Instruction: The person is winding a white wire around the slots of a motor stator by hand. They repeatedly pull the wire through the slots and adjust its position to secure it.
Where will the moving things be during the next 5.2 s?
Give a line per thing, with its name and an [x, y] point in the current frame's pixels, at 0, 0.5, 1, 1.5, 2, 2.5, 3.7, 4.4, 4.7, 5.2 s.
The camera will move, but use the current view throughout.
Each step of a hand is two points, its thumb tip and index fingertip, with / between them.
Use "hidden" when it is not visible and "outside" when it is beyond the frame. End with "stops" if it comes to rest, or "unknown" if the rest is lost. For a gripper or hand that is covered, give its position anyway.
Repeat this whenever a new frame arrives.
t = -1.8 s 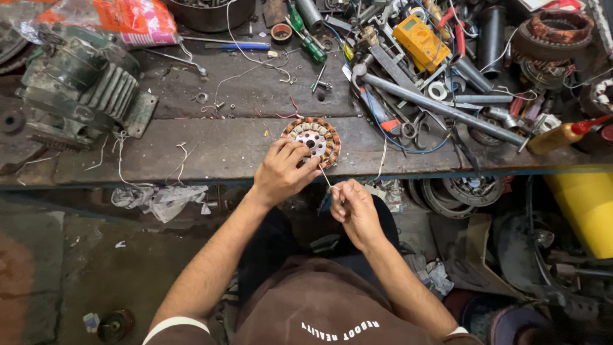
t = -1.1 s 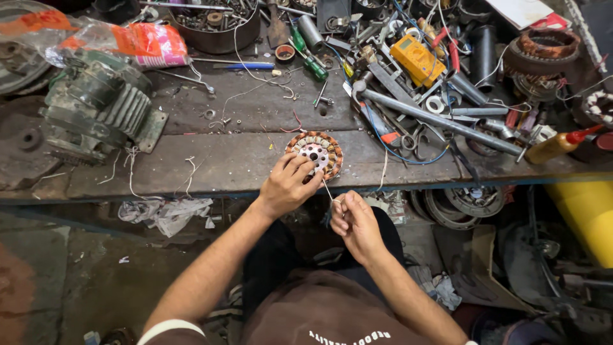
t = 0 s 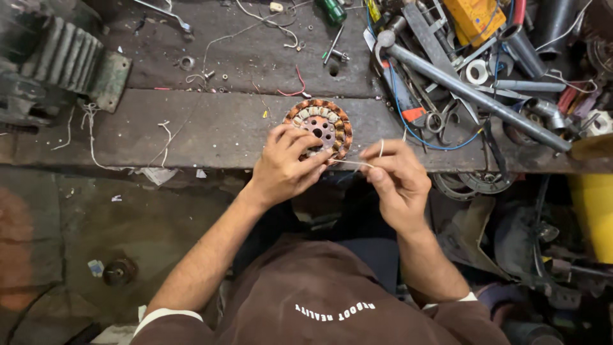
round copper-wound motor stator: [318, 132] [321, 132] [326, 142] stops
long white winding string: [354, 163] [339, 174] [356, 171] [309, 178] [315, 164] [334, 216] [347, 200] [355, 220] [340, 200] [298, 188]
left hand: [325, 168]/[329, 153] [327, 163]/[325, 153] [337, 199]/[330, 184] [359, 204]/[364, 187] [300, 189]/[279, 172] [311, 210]/[313, 215] [265, 163]/[265, 166] [321, 200]/[318, 208] [290, 187]/[287, 199] [301, 233]/[278, 207]
right hand: [373, 169]/[367, 168] [376, 177]/[375, 194] [376, 197]/[368, 199] [407, 163]/[416, 134] [304, 191]/[312, 163] [363, 224]/[361, 224] [442, 216]/[443, 225] [387, 241]/[390, 241] [409, 224]/[409, 218] [399, 227]/[390, 218]

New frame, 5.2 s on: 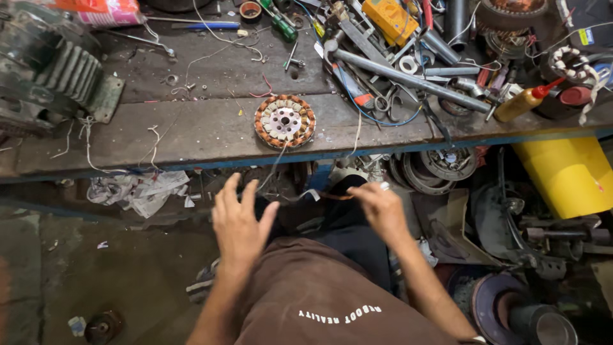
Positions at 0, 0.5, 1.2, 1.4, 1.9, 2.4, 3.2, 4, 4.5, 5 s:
long white winding string: [271, 173] [295, 184] [273, 187] [279, 193] [275, 175] [282, 179] [282, 200] [309, 225] [309, 222] [303, 208]
left hand: [275, 204]/[253, 182] [318, 220]/[318, 218] [312, 224]/[315, 220] [312, 227]/[313, 224] [280, 178]/[269, 167] [301, 179]/[305, 182] [303, 188]/[302, 196] [292, 138]/[285, 123] [300, 145]/[296, 139] [292, 138]/[288, 139]
right hand: [362, 198]/[352, 190] [335, 216]/[330, 209] [343, 188]/[341, 184] [362, 164]/[361, 161] [321, 164]/[322, 163] [315, 176]/[315, 175] [327, 179]/[326, 175] [353, 164]/[354, 161] [338, 160]/[341, 157] [335, 151]/[337, 149]

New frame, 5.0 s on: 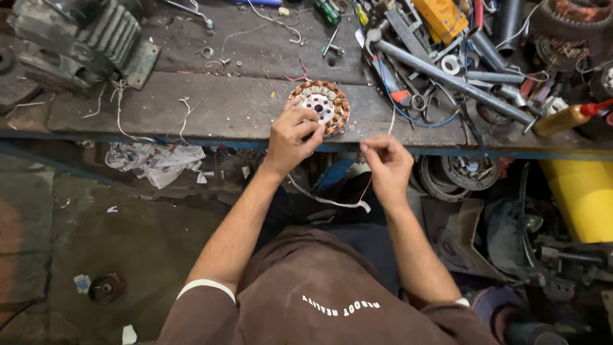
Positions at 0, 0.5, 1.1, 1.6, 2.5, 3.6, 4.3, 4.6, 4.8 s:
long white winding string: [324, 200] [318, 185] [321, 169] [325, 152] [314, 145] [313, 142] [309, 143] [306, 141] [305, 139]
right hand: [363, 146]/[366, 144] [336, 112]/[340, 112] [330, 104]/[336, 106] [327, 105]/[329, 103] [322, 113]/[321, 110] [321, 111]/[326, 110] [322, 113]/[325, 112] [322, 118]/[325, 116] [323, 124]/[326, 122]

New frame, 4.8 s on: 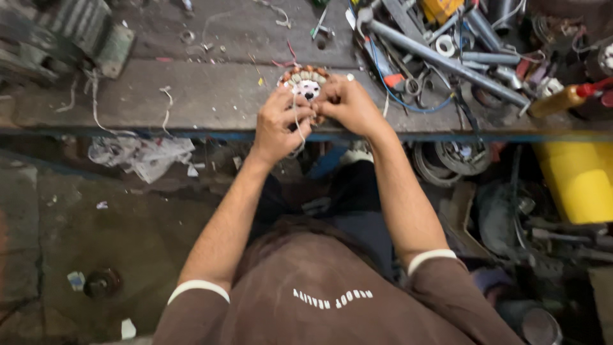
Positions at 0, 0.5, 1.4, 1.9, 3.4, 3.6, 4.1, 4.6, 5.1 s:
round copper-wound motor stator: [307, 95] [312, 96] [318, 101] [316, 99] [330, 110] stops
long white winding string: [298, 127] [282, 149] [274, 149] [303, 128] [369, 168] [382, 186] [369, 188] [347, 156] [389, 168]
left hand: [310, 123]/[311, 112] [316, 120]/[319, 113] [308, 121]/[316, 112] [307, 122]/[313, 112] [379, 108]/[389, 77] [418, 62]/[413, 58] [380, 64]/[385, 52] [375, 48]/[393, 37] [344, 78]/[347, 85]
right hand: [317, 112]/[320, 109] [331, 120]/[331, 101] [315, 128]/[318, 120] [338, 109]/[336, 113] [425, 214]/[427, 219] [450, 238]/[452, 242] [428, 207]/[442, 206] [349, 173]/[347, 187] [439, 206]/[434, 217]

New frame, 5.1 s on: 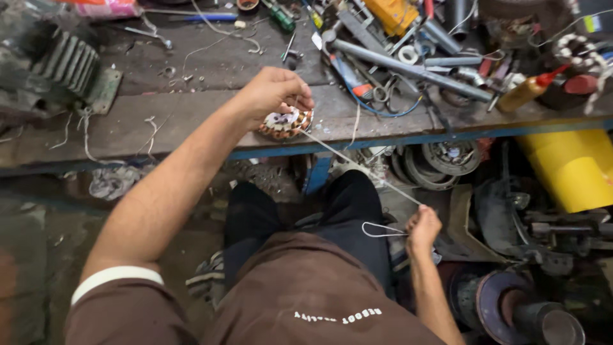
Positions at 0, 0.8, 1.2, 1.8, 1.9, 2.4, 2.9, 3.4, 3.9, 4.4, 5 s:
round copper-wound motor stator: [284, 115] [277, 106] [275, 106] [273, 109] [272, 107] [270, 107] [268, 109] [267, 109] [263, 108] [265, 110] [269, 109]
long white winding string: [364, 169] [364, 170] [367, 174] [306, 162] [306, 151] [310, 198] [336, 183] [348, 196] [316, 168] [309, 174] [303, 178]
left hand: [302, 86]/[307, 93] [280, 120]/[288, 96] [275, 117]/[274, 113] [284, 129]/[280, 127] [283, 130]/[279, 127] [280, 128]/[277, 126] [273, 130]/[272, 124] [275, 136]/[277, 126] [279, 137]/[272, 117] [283, 135]/[282, 126] [289, 134]/[287, 121]
right hand: [424, 204]/[421, 215] [426, 212]/[423, 222] [428, 216]/[425, 226] [328, 177]/[334, 163] [305, 180]/[306, 165] [370, 188]/[373, 205] [394, 198]/[397, 200] [290, 167]/[297, 156] [329, 198]/[330, 214] [312, 204]/[311, 210] [310, 222]/[310, 227]

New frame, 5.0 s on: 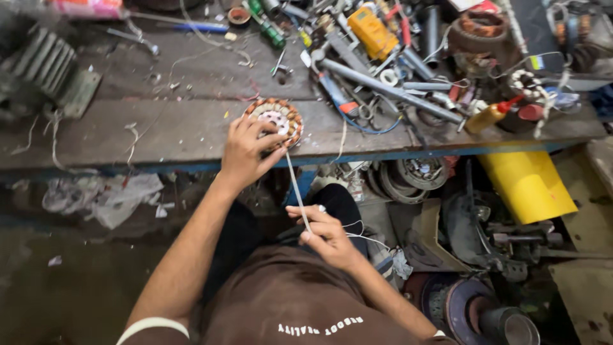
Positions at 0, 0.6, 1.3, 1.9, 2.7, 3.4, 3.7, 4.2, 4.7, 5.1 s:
round copper-wound motor stator: [273, 125] [272, 127] [273, 124] [271, 123] [273, 122] [269, 123] [267, 121] [267, 120] [269, 131] [260, 133]
long white winding string: [297, 192] [302, 182] [297, 178] [295, 177] [287, 163] [292, 174] [296, 171] [328, 169] [298, 205] [274, 220]
left hand: [285, 149]/[283, 137] [285, 148]/[283, 140] [280, 135]/[275, 131] [277, 137]/[277, 131] [266, 141]/[271, 139] [269, 142]/[275, 131] [276, 146]/[275, 134] [278, 157]/[275, 133] [271, 167]/[271, 144] [266, 167]/[264, 144]
right hand: [304, 234]/[303, 240] [334, 222]/[336, 238] [303, 221]/[317, 232] [309, 208]/[319, 221] [282, 188]/[294, 196] [281, 213]/[296, 220] [312, 195]/[317, 210] [374, 184]/[365, 189] [323, 232]/[330, 238] [287, 229]/[297, 235]

